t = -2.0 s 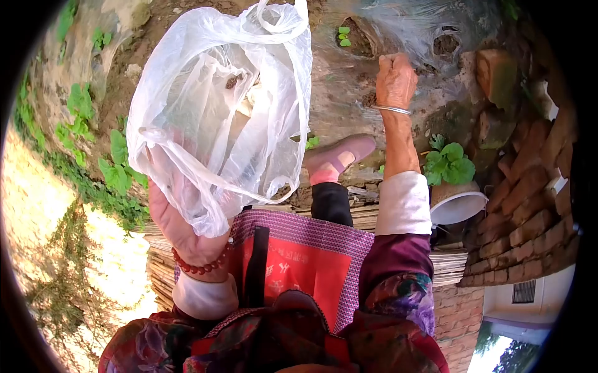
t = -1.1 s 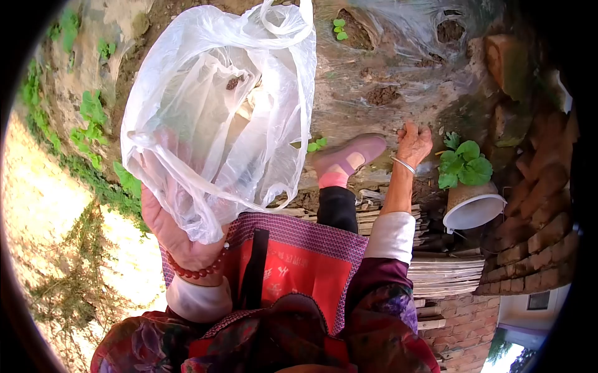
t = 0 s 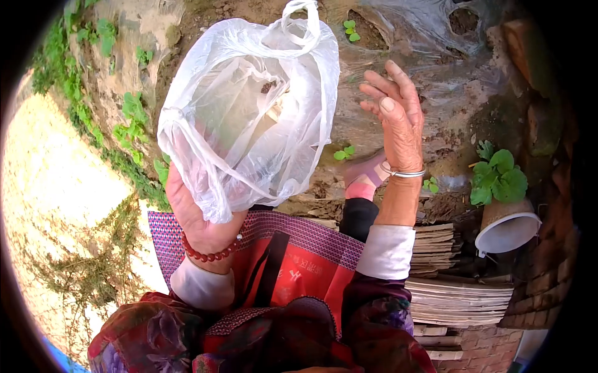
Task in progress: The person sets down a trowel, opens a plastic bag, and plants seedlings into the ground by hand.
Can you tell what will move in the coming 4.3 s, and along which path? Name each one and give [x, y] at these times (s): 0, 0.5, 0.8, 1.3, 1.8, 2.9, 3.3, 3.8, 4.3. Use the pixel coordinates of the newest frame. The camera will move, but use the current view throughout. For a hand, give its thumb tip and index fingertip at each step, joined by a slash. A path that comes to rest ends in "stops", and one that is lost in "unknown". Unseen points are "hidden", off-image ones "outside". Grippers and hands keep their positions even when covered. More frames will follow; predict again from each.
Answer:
white plastic bag: [248, 114] [249, 119] [219, 121] [261, 146] [270, 171] [259, 147] [218, 146] [268, 164] [270, 155]
left hand: [171, 153]/[200, 121] [179, 143]/[211, 113] [169, 145]/[219, 108] [229, 135]/[259, 113] [237, 140]/[252, 125] [244, 149]/[246, 97] [222, 161]/[252, 102] [242, 168]/[270, 112] [256, 152]/[265, 110]
right hand: [387, 98]/[390, 69] [296, 68]/[301, 38] [246, 158]/[235, 135] [298, 223]/[316, 185] [371, 108]/[282, 71] [356, 121]/[318, 51] [206, 219]/[284, 46] [313, 77]/[293, 71] [289, 67]/[283, 48]

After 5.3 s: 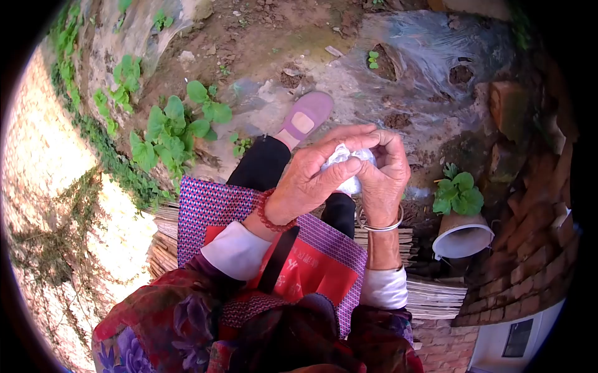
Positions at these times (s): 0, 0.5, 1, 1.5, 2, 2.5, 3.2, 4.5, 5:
white plastic bag: [348, 163] [332, 151] [342, 174] [333, 177] [321, 172] [311, 175] [305, 177] [296, 182] [267, 173]
left hand: [359, 166]/[371, 140] [334, 135]/[345, 119] [355, 165]/[362, 160] [351, 176]/[361, 169] [340, 173]/[351, 166] [327, 175]/[339, 171] [321, 177]/[332, 174] [307, 182]/[315, 176] [280, 170]/[290, 162]
right hand: [342, 155]/[357, 145] [338, 158]/[348, 145] [382, 102]/[384, 100] [378, 72]/[388, 74] [379, 71]/[386, 72] [377, 64]/[380, 52] [378, 62]/[380, 52] [378, 69]/[382, 67] [377, 66]/[381, 64]

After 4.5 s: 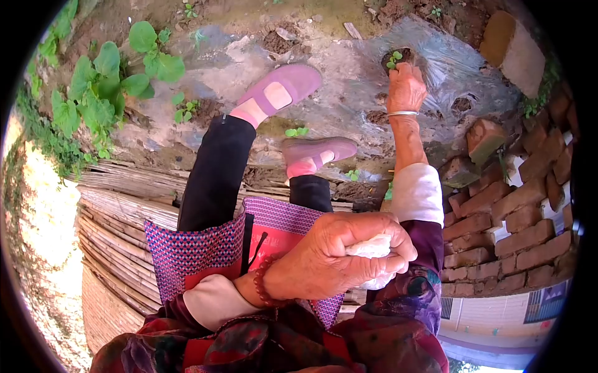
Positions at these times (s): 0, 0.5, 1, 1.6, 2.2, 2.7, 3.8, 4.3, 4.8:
white plastic bag: [373, 257] [373, 273] [381, 263] [211, 223] [96, 202] [89, 204] [129, 191] [111, 178] [89, 176]
left hand: [395, 266]/[404, 260] [400, 278]/[411, 269] [402, 268]/[411, 261] [231, 218]/[244, 189] [84, 198]/[82, 168] [73, 201]/[80, 169] [143, 182]/[151, 143] [106, 161]/[120, 126] [86, 163]/[88, 136]
right hand: [395, 70]/[399, 70] [395, 67]/[400, 67] [414, 47]/[418, 48] outside outside outside outside outside outside

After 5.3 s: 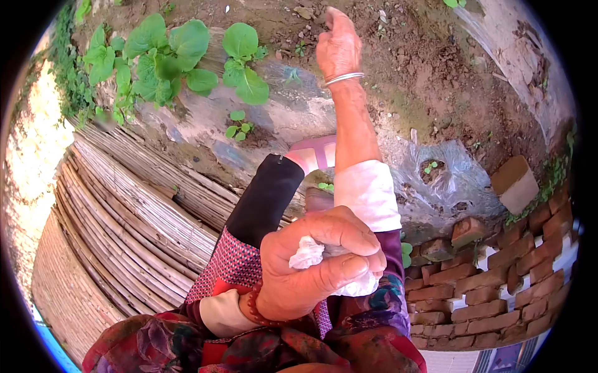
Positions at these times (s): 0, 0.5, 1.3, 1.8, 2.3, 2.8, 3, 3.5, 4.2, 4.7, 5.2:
white plastic bag: [329, 263] [406, 292] [401, 299] [396, 302] [398, 305] [393, 311] [393, 310] [391, 309] [386, 307] [395, 309] [396, 308]
left hand: [361, 266]/[367, 243] [411, 291]/[415, 279] [408, 304]/[413, 297] [406, 307]/[413, 299] [410, 310]/[410, 304] [401, 316]/[403, 312] [401, 316]/[402, 312] [398, 314]/[399, 309] [391, 311]/[392, 308] [404, 316]/[404, 311] [406, 316]/[412, 310]
right hand: [326, 33]/[331, 13] [392, 153]/[399, 146] [433, 177]/[441, 171] [430, 181]/[437, 173] [426, 182]/[433, 177] [417, 180]/[425, 176] [413, 180]/[423, 175] [388, 223]/[385, 223] [404, 214]/[405, 212] [423, 171]/[432, 176] [422, 167]/[425, 173]

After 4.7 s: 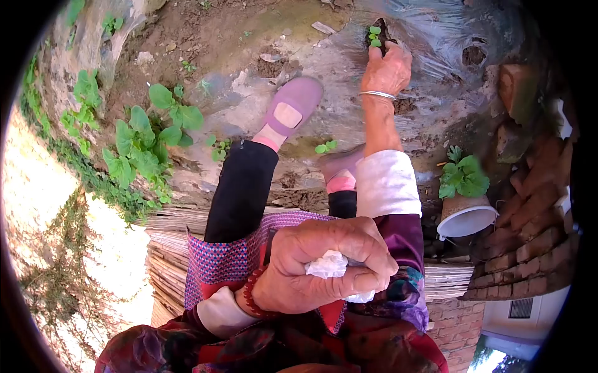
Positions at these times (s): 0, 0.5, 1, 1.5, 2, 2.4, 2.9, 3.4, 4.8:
white plastic bag: [336, 271] [204, 253] [168, 259] [330, 289] [430, 270] [440, 264] [438, 262] [435, 253] [435, 252]
left hand: [381, 286]/[383, 273] [232, 275]/[251, 261] [178, 270]/[202, 259] [324, 285]/[354, 264] [434, 264]/[434, 245] [448, 255]/[448, 240] [445, 259]/[440, 247] [440, 252]/[433, 243] [437, 252]/[430, 247]
right hand: [373, 49]/[389, 44] [370, 46]/[382, 49] [381, 47]/[388, 47] [409, 74]/[413, 75] [416, 156]/[418, 156] [397, 188]/[398, 188] [400, 213]/[399, 213] [406, 207]/[405, 205] [365, 194]/[365, 197]

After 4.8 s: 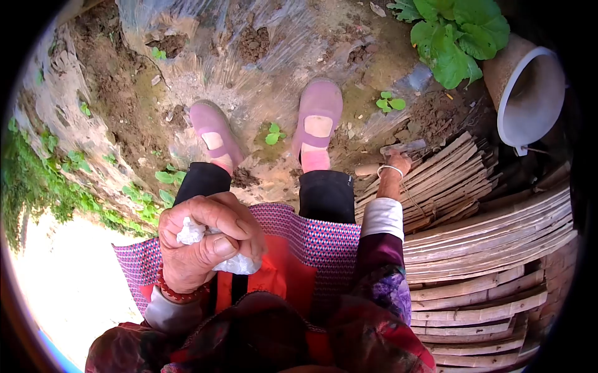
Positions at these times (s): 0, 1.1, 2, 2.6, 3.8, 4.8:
white plastic bag: [215, 246] [274, 252] [286, 249] [258, 255] [253, 240] [154, 249]
metal trowel with wooden handle: [389, 156] [365, 171] [390, 179] [386, 164] hidden hidden
left hand: [228, 245]/[237, 233] [269, 247]/[277, 229] [292, 245]/[297, 229] [268, 248]/[274, 233] [280, 241]/[282, 233] [157, 255]/[173, 248]
right hand: [390, 147]/[398, 149] [350, 179]/[352, 180] [372, 186]/[380, 189] [370, 170]/[374, 171] [405, 130]/[405, 139] [258, 38]/[262, 35]

